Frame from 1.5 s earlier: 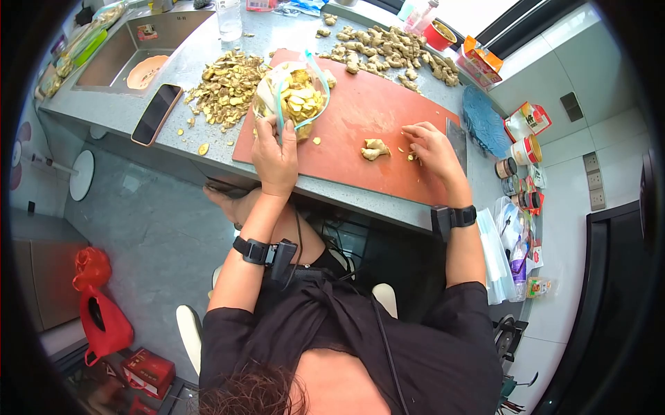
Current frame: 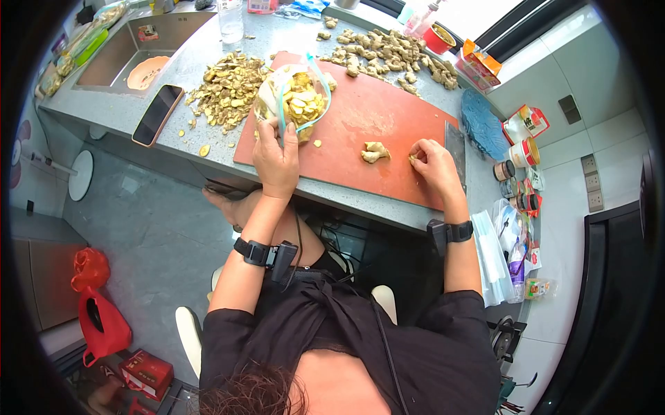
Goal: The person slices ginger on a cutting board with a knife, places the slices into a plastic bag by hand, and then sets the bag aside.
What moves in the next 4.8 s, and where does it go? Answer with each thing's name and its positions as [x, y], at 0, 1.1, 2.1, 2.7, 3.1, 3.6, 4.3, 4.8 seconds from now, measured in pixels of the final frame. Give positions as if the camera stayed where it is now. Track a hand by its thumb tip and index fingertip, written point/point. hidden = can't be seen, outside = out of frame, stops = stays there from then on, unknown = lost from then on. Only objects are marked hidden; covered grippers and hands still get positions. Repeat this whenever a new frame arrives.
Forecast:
clear zip bag of ginger slices: [293, 101] [288, 101] [293, 101] [290, 101] [288, 101] [291, 97] [288, 22] [275, 39]
small ginger slice: hidden hidden [417, 160] [368, 107] [317, 84] hidden hidden hidden
left hand: [291, 125]/[281, 124] [293, 125]/[281, 123] [292, 125]/[281, 124] [292, 126]/[281, 123] [293, 125]/[280, 123] [292, 116]/[287, 117] outside [248, 22]/[243, 25]
right hand: [414, 161]/[415, 154] [320, 85]/[316, 78] [418, 161]/[426, 163] [373, 110]/[381, 112] [324, 85]/[327, 81] [404, 143]/[405, 138] [419, 178]/[419, 175] [418, 178]/[417, 175]

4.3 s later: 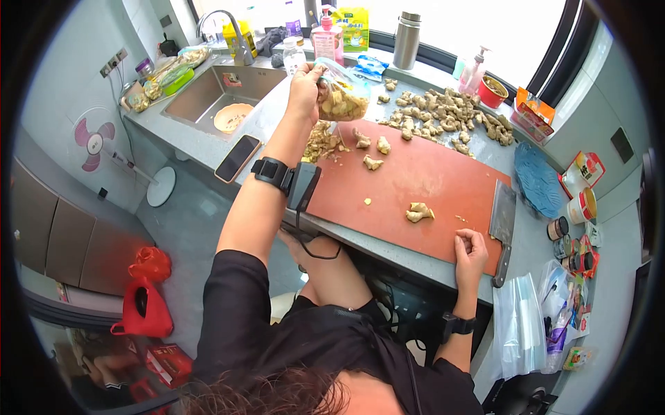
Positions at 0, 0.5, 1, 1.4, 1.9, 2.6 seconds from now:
left hand: [318, 64]/[321, 67] [313, 88]/[309, 90] [349, 108]/[343, 97] [368, 129]/[371, 115] [416, 219]/[420, 202] [426, 214]/[428, 201]

